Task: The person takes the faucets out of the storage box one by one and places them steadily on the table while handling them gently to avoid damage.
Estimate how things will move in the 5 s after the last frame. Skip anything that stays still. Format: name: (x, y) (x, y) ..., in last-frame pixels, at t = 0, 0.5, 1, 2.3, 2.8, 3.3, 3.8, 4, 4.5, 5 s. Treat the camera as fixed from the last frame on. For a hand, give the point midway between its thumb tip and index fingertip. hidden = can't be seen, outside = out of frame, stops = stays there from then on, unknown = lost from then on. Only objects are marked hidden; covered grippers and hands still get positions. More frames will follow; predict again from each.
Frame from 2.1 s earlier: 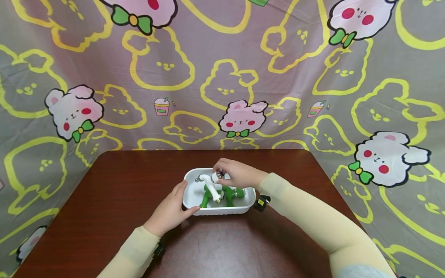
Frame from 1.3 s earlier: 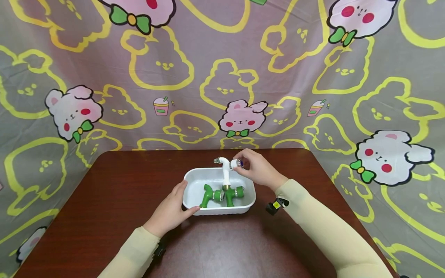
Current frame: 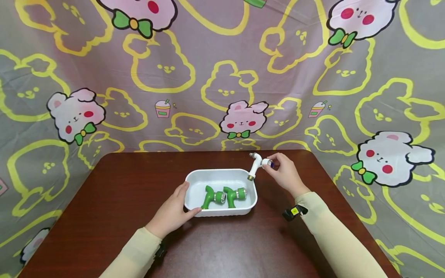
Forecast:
white plastic faucet: (258, 163) (265, 164) (264, 168) (261, 172) stops
right hand: (266, 164) (273, 166) (271, 169) (265, 174) (265, 175) (265, 178) (265, 180) (265, 181) (265, 181) (266, 176)

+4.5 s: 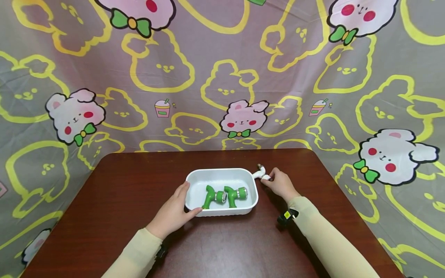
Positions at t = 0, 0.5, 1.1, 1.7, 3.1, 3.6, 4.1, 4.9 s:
right hand: (266, 180) (267, 175) (259, 168) (246, 169) (221, 193) (220, 195) (219, 200) (218, 199)

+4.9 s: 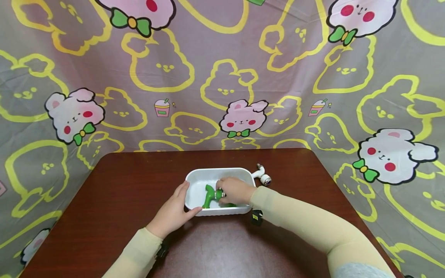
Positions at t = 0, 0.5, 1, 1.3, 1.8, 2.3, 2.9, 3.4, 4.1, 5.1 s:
green plastic faucet: (211, 195) (211, 194) (211, 193) (212, 192) (214, 191) (215, 187) (220, 180) (223, 176) (230, 174) (246, 169)
right hand: (218, 198) (217, 195) (216, 194) (216, 193) (218, 191) (220, 186) (226, 179) (231, 177) (238, 178) (255, 173)

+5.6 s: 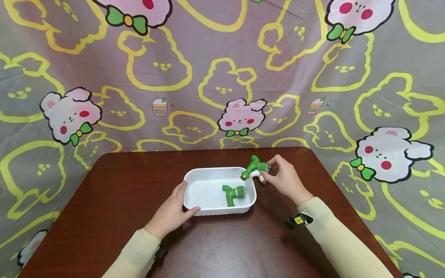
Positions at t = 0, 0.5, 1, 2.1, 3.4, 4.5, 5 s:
green plastic faucet: (255, 166) (265, 167) (270, 172) (273, 181) stops
right hand: (265, 170) (273, 172) (278, 177) (281, 186) (282, 193) stops

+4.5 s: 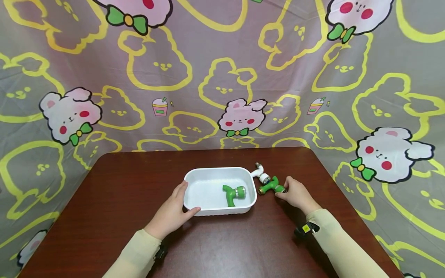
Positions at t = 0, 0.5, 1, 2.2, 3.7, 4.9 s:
right hand: (281, 193) (281, 193) (284, 181) (271, 167) (239, 179) (237, 194)

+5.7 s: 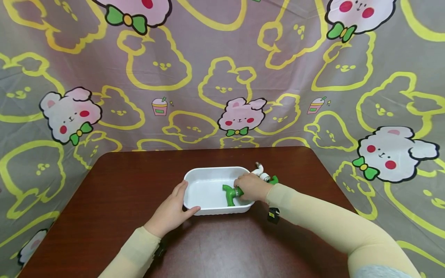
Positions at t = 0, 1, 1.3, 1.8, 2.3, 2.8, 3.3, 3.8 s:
green plastic faucet: (232, 193) (231, 192) (231, 191) (231, 190) (230, 188) (232, 179) (236, 172) (243, 167)
right hand: (238, 194) (236, 192) (236, 190) (233, 189) (233, 186) (235, 178) (241, 173) (248, 168)

